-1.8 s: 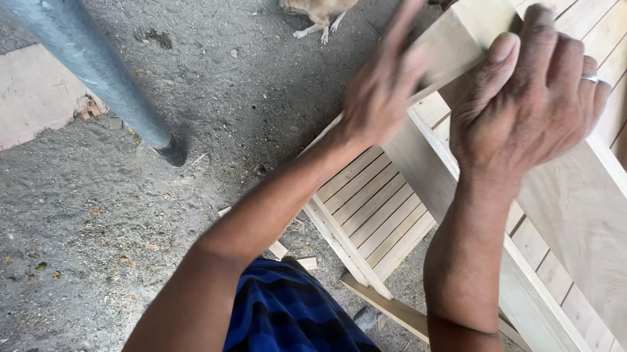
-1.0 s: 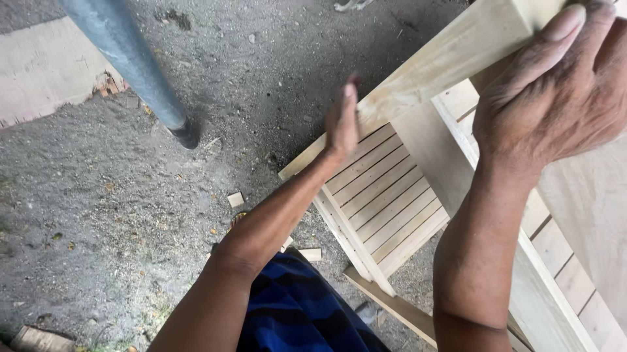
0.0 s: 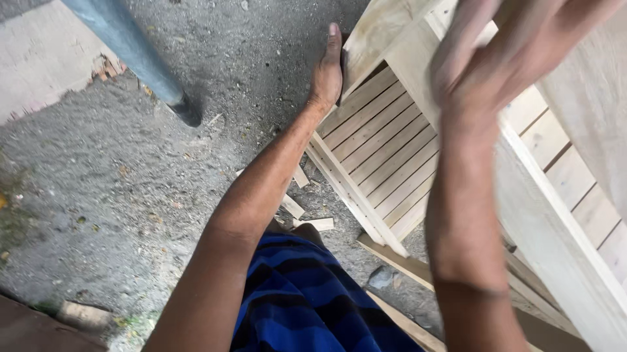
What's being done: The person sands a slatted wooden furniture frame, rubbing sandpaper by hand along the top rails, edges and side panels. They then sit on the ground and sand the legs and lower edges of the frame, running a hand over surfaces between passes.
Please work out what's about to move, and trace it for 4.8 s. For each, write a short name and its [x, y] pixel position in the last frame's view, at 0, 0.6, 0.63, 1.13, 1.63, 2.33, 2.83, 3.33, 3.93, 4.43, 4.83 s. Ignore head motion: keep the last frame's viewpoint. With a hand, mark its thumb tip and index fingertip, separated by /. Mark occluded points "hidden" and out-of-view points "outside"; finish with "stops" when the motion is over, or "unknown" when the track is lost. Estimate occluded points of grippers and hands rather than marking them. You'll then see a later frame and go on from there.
black sandpaper piece: [343, 61] [337, 127] [342, 132] [355, 138] [350, 128] [348, 122] [352, 118] [341, 124] [368, 108] [341, 125] [327, 133]
left hand: [338, 9]/[350, 16] [339, 88]/[342, 88] [337, 86]/[343, 81] [331, 91]/[352, 90] [320, 112]/[334, 107] [315, 113]/[331, 105] stops

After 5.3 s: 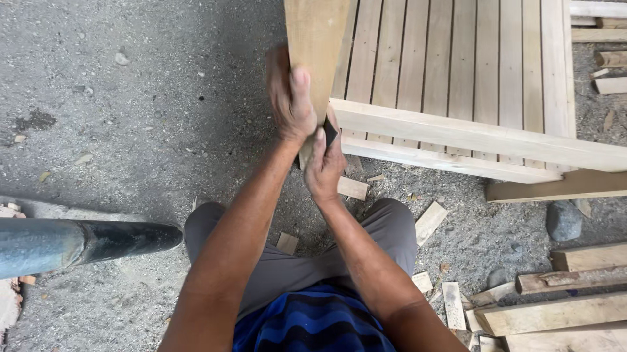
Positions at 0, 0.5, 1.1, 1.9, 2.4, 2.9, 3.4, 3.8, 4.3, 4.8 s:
left hand: [298, 69]/[303, 43] [302, 101]/[305, 70] [302, 105]/[303, 73] [302, 105]/[304, 75] [303, 103]/[304, 76] [302, 102]/[303, 74] [303, 102]/[302, 74] [303, 105]/[304, 78] stops
right hand: [321, 125]/[332, 103] [326, 121]/[329, 111] [328, 117]/[333, 108] [326, 118]/[332, 110] [329, 115]/[335, 110] [330, 109]/[334, 105] [326, 120]/[328, 107] [323, 124]/[324, 112] [327, 127]/[330, 114] [327, 128]/[330, 115]

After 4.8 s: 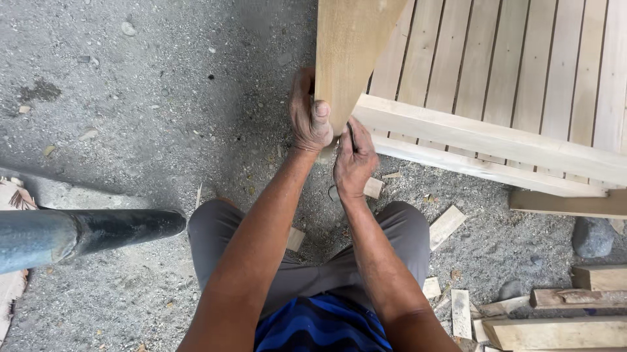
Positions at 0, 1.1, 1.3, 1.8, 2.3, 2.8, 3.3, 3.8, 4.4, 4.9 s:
black sandpaper piece: [351, 137] [352, 136] [358, 132] [354, 136] [351, 140] [333, 156] [334, 156] [334, 158] [334, 159] [334, 153]
left hand: [325, 104]/[326, 69] [324, 104]/[325, 72] [324, 104]/[324, 72] [324, 103]/[325, 68] [323, 102]/[325, 66] [320, 99]/[323, 53] [321, 103]/[323, 59] [319, 122]/[322, 85] [318, 133]/[310, 97] [315, 126]/[307, 90]
right hand: [348, 126]/[352, 110] [350, 121]/[354, 108] [353, 120]/[356, 109] [348, 120]/[351, 109] [345, 128]/[350, 114] [329, 148]/[345, 128] [330, 143]/[342, 124] [333, 146]/[338, 125] [335, 151]/[338, 128] [329, 157]/[341, 129]

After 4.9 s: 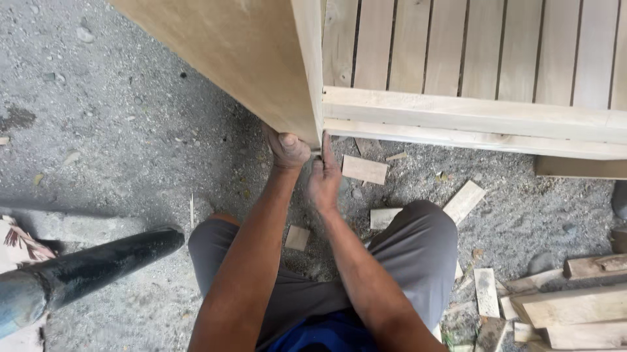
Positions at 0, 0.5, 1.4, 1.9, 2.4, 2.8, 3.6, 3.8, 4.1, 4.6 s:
black sandpaper piece: [322, 149] [346, 144] [355, 138] [354, 138] [351, 136] [348, 135] [342, 138] [340, 139] [338, 141] [361, 141]
left hand: [288, 129]/[276, 83] [289, 133]/[284, 85] [295, 127]/[295, 95] [292, 125]/[293, 88] [293, 128]/[295, 97] [295, 128]/[295, 91] [292, 137]/[287, 89] [292, 132]/[285, 86] [294, 127]/[285, 88] [296, 134]/[289, 90]
right hand: [317, 154]/[326, 120] [370, 135]/[356, 127] [377, 106]/[373, 96] [370, 116]/[375, 102] [376, 111]/[370, 101] [375, 113]/[364, 97] [357, 129]/[353, 116] [357, 135]/[356, 126] [354, 128]/[350, 115] [373, 134]/[369, 122]

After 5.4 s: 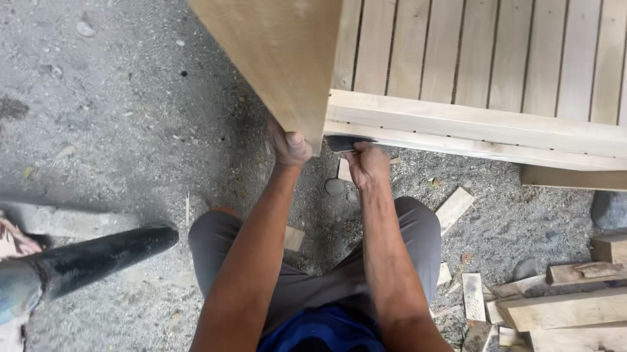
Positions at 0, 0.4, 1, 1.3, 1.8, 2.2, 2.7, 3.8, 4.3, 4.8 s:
black sandpaper piece: [346, 143] [360, 160] [343, 167] [332, 151] [334, 132] [329, 131] stops
left hand: [297, 136]/[295, 90] [299, 129]/[296, 86] [333, 153]/[339, 148] [332, 147]/[341, 142] [350, 122]/[351, 128] [353, 127]/[352, 126] [349, 129]/[352, 123] [345, 131]/[345, 135] [350, 129]/[356, 130] [345, 122]/[344, 123]
right hand: [358, 136]/[356, 127] [363, 156]/[371, 159] [366, 176]/[356, 160] [431, 83]/[425, 80] [476, 54]/[471, 48] [482, 55]/[475, 49] [394, 115]/[416, 86] [375, 125]/[420, 83] stops

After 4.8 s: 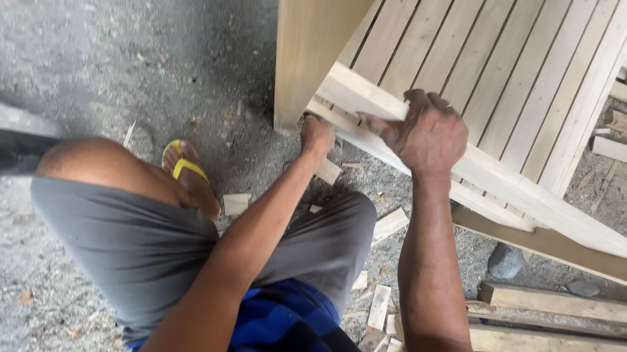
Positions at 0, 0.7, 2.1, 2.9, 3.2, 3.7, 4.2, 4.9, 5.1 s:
black sandpaper piece: [309, 116] [314, 119] [313, 119] hidden hidden hidden [320, 124] [343, 136] [335, 134]
left hand: [329, 109]/[327, 110] [333, 117]/[336, 124] [335, 126]/[335, 126] [332, 115]/[335, 115] [323, 117]/[327, 110] [330, 116]/[334, 118] [343, 122]/[339, 122] [354, 137]/[351, 135] [356, 134]/[354, 132]

